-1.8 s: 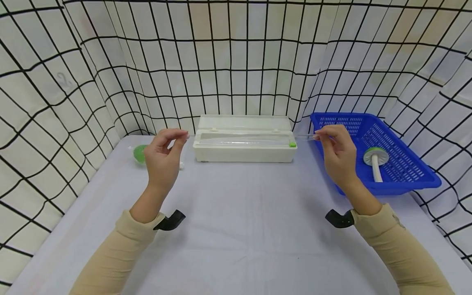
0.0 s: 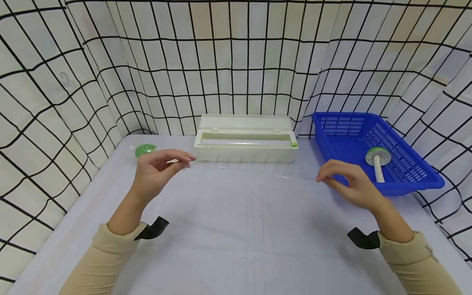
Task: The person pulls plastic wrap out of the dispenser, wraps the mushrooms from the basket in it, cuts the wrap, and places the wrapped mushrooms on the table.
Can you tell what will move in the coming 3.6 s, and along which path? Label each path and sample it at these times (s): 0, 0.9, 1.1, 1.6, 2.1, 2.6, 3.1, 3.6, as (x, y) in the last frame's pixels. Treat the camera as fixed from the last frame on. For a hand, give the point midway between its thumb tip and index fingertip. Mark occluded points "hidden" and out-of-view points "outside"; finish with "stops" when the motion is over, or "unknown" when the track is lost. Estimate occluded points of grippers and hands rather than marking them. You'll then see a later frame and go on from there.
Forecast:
clear plastic wrap sheet: (251, 162) (248, 176) (248, 180) (247, 182) (246, 181) (247, 184) stops
left hand: (180, 164) (186, 188) (191, 195) (195, 195) (198, 197) stops
right hand: (309, 180) (296, 207) (292, 211) (289, 216) (285, 215) (284, 217) (286, 209) (300, 182)

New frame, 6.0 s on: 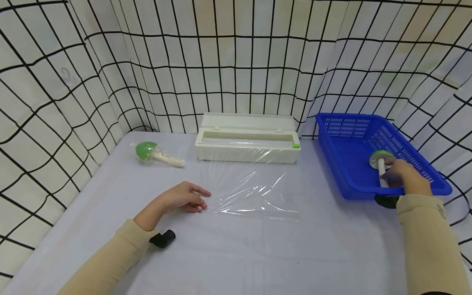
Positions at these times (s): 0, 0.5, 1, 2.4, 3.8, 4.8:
green-capped toy mushroom: hidden hidden (381, 152) (323, 145) (245, 179) (236, 190)

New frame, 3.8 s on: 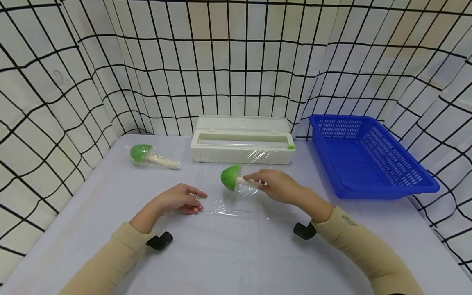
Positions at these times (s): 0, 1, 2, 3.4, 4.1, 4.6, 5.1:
clear plastic wrap sheet: (245, 188) (244, 187) (244, 187) (243, 187) (243, 186) (243, 183) (243, 175)
green-capped toy mushroom: (240, 180) (232, 191) (233, 194) (233, 192) (233, 192) (233, 192) (234, 182)
left hand: (196, 200) (196, 200) (195, 202) (196, 199) (194, 206) (192, 203) (191, 183)
right hand: (242, 183) (235, 191) (239, 192) (278, 226) (278, 221) (281, 208) (278, 183)

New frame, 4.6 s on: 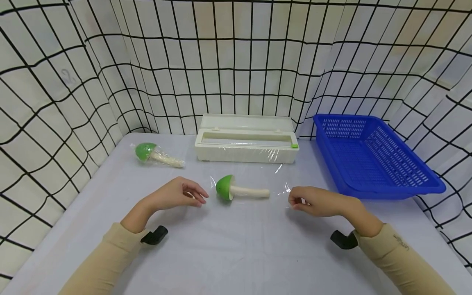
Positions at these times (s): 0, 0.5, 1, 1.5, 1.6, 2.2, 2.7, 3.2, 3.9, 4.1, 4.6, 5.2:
clear plastic wrap sheet: (247, 182) (247, 173) (248, 172) (247, 172) (247, 172) (247, 168) (245, 167) (244, 165) (245, 160) (247, 158) (245, 153) (246, 150)
green-capped toy mushroom: (237, 190) (238, 181) (239, 179) (240, 176) (240, 175) (238, 170) (239, 169) (238, 168) (240, 163) (241, 160) (238, 156) (239, 150)
left hand: (196, 201) (195, 181) (197, 168) (202, 163) (203, 163) (210, 164) (216, 167) (216, 168) (219, 165) (221, 161) (220, 157) (220, 151)
right hand: (285, 208) (282, 182) (280, 168) (275, 168) (275, 168) (269, 171) (248, 175) (245, 174) (250, 165) (251, 161) (249, 150) (253, 150)

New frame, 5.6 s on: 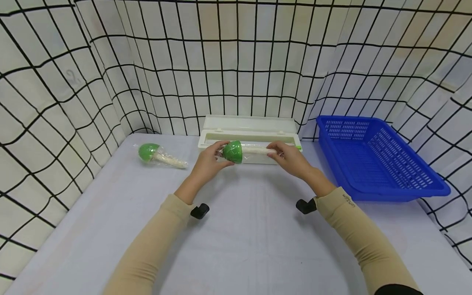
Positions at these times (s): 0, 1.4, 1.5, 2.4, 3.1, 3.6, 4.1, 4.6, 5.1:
clear plastic wrap sheet: (249, 150) (250, 143) (250, 143) (251, 139) (252, 140) stops
green-capped toy mushroom: (243, 151) (244, 141) (243, 141) (244, 138) (245, 138) (247, 139) stops
left hand: (223, 153) (223, 143) (223, 144) (223, 142) (223, 142) (224, 142) (224, 143) stops
right hand: (258, 152) (261, 138) (262, 138) (264, 136) (265, 137) (267, 136) (268, 138) stops

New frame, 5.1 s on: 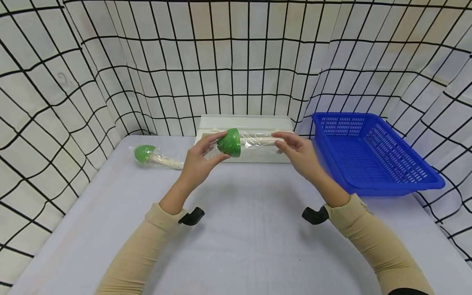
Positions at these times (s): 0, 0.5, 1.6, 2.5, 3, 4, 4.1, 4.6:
clear plastic wrap sheet: (249, 142) (249, 144) (250, 147) (249, 149) (250, 152) (250, 148) stops
left hand: (219, 146) (218, 148) (218, 151) stops
right hand: (265, 139) (266, 140) (268, 145) (269, 146) (269, 150) (273, 148) stops

